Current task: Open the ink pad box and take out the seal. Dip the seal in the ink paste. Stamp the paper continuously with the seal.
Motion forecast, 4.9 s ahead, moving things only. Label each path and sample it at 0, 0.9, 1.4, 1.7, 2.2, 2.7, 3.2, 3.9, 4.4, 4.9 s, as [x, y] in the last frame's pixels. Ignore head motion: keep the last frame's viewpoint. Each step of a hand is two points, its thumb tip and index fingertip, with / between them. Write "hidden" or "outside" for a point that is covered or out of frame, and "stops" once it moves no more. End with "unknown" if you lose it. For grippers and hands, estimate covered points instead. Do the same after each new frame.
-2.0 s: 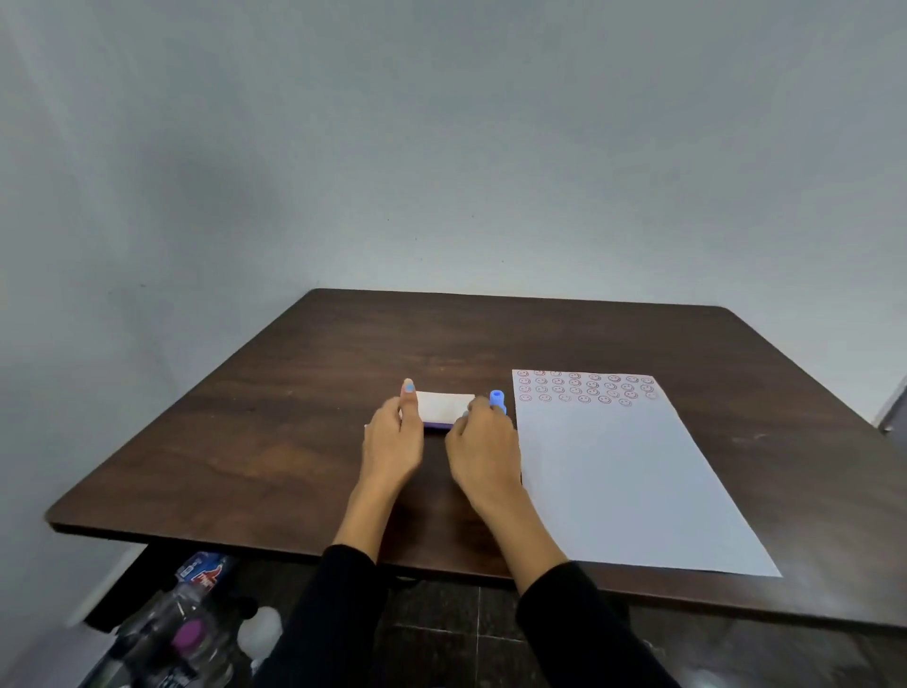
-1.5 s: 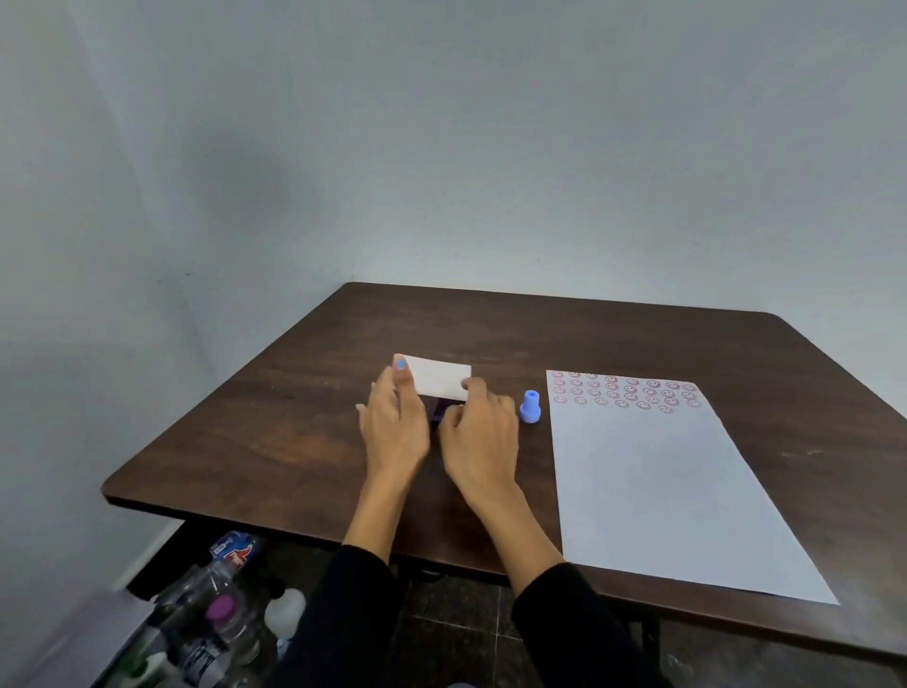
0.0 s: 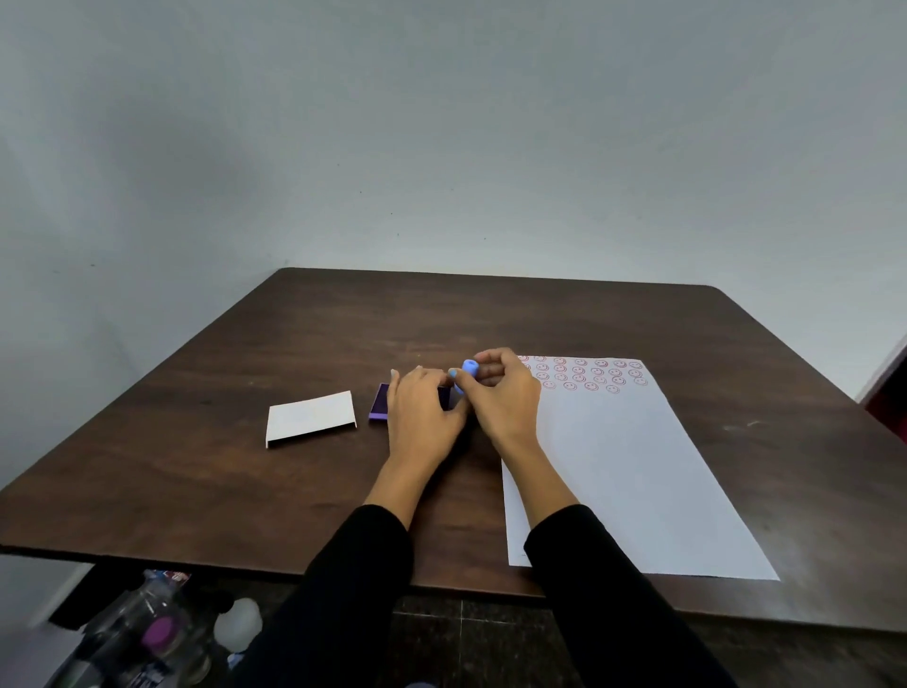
small blue seal stamp: [469, 372] [477, 357] [522, 335] [520, 336] [464, 353] [409, 393] [408, 394] [415, 392] [534, 332] [566, 347]
round blue seal cap: hidden [470, 397] [491, 434] [491, 434] [491, 434] [491, 434] [491, 434] [491, 434] [491, 434] [468, 419]
left hand: [462, 384]/[457, 389] [477, 397]/[463, 394] [489, 427]/[435, 349] [424, 427]/[386, 372] [424, 423]/[391, 376] [425, 423]/[402, 381] [423, 422]/[403, 383] [423, 421]/[404, 382] [478, 432]/[478, 394] [473, 442]/[465, 425]
right hand: [452, 370]/[471, 361] [480, 355]/[481, 345] [525, 336]/[514, 331] [530, 329]/[513, 331] [466, 349]/[471, 338] [401, 388]/[411, 381] [398, 390]/[415, 389] [403, 389]/[421, 383] [544, 325]/[542, 329] [574, 348]/[561, 349]

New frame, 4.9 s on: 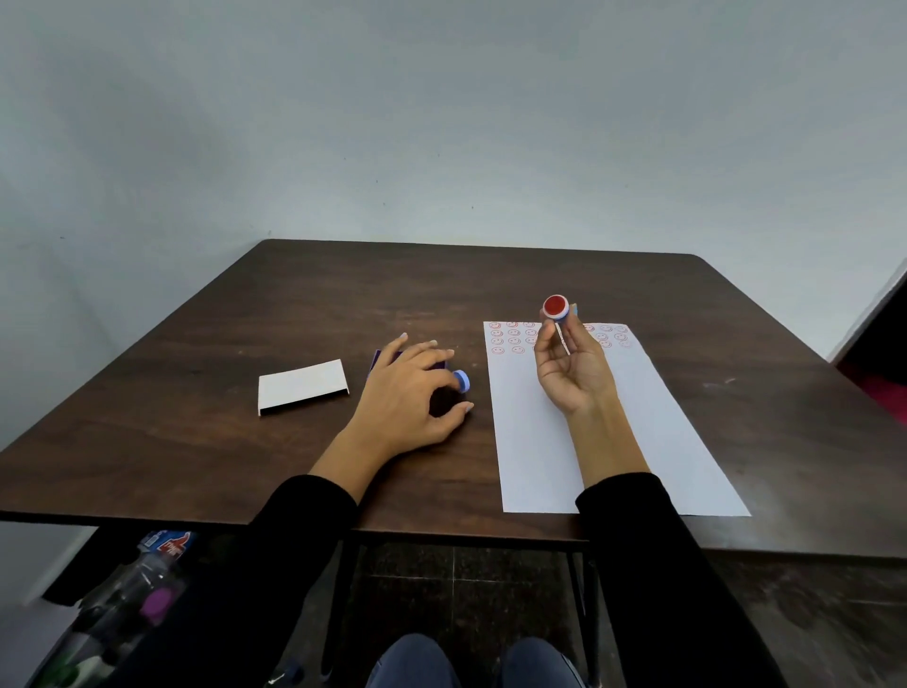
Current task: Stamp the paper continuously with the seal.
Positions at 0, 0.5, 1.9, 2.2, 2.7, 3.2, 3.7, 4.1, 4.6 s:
small blue seal stamp: [556, 308] [562, 309] [623, 338] [622, 341] [621, 341] [621, 340] [621, 342] [669, 321] [664, 317]
round blue seal cap: [461, 380] [486, 385] hidden hidden hidden hidden hidden hidden hidden
left hand: [466, 402]/[458, 387] [502, 390]/[496, 377] [520, 346]/[518, 327] [519, 348]/[517, 329] [519, 348]/[518, 328] [519, 348]/[517, 329] [520, 346]/[517, 327] [519, 349]/[516, 330] [523, 319]/[519, 330]
right hand: [562, 310]/[550, 312] [569, 310]/[555, 311] [626, 335]/[631, 325] [622, 339]/[625, 329] [616, 339]/[623, 332] [613, 338]/[627, 333] [614, 338]/[627, 333] [665, 306]/[673, 317] [660, 303]/[671, 312]

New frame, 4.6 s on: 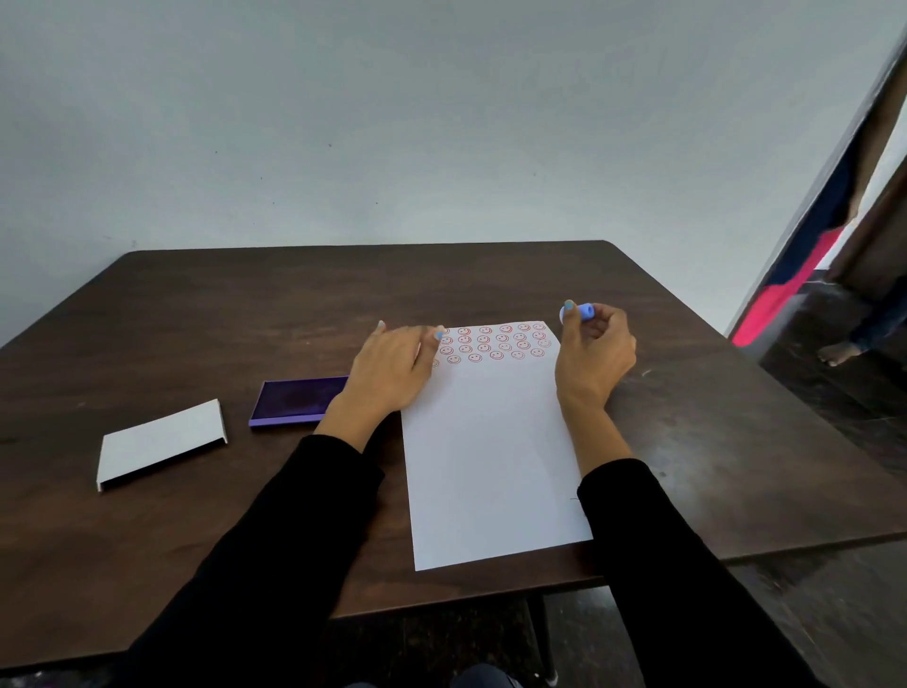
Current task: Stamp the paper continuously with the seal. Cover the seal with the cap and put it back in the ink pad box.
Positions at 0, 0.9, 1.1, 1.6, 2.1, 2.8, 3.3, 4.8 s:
small blue seal stamp: [578, 314] [561, 314] [560, 314] [567, 263] [376, 297] [354, 320] [360, 319] [371, 327]
round blue seal cap: hidden [371, 381] [358, 323] [338, 330] [337, 330] [338, 333] [345, 326] hidden
left hand: [432, 330]/[432, 340] [382, 382]/[377, 371] [364, 325]/[358, 313] [358, 330]/[342, 318] [360, 332]/[341, 316] [361, 338]/[344, 321] [363, 338]/[345, 311] [362, 341]/[332, 304]
right hand: [573, 299]/[585, 308] [551, 304]/[565, 309] [550, 306]/[564, 309] [565, 251]/[577, 254] [373, 292]/[384, 293] [348, 314]/[358, 308] [355, 312]/[365, 307] [369, 325]/[364, 318]

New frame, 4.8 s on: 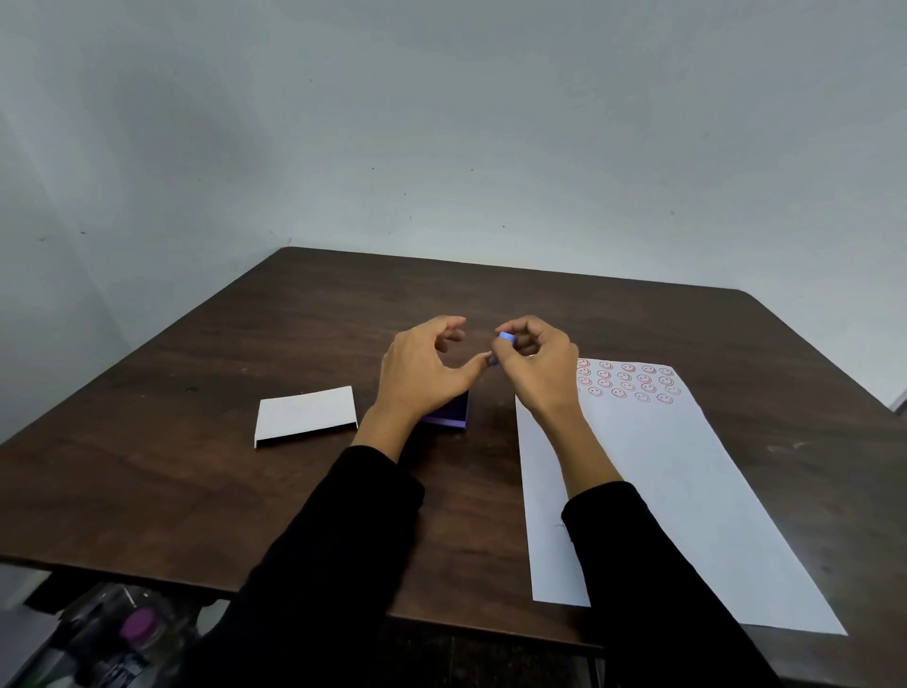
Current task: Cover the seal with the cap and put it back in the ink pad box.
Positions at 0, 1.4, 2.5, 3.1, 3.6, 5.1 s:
white ink pad lid: [306, 414] [315, 412] [423, 375] [429, 393] [431, 397] [431, 402]
small blue seal stamp: [505, 343] [504, 395] stops
left hand: [493, 356]/[467, 316] [274, 388]/[256, 384] [366, 399]/[364, 359] [374, 405]/[374, 371] [397, 405]/[404, 407] [405, 392]/[391, 355]
right hand: [499, 341]/[495, 334] [365, 379]/[372, 371] [460, 385]/[466, 369] [468, 402]/[471, 389] [466, 406]/[473, 395] [505, 383]/[521, 352]

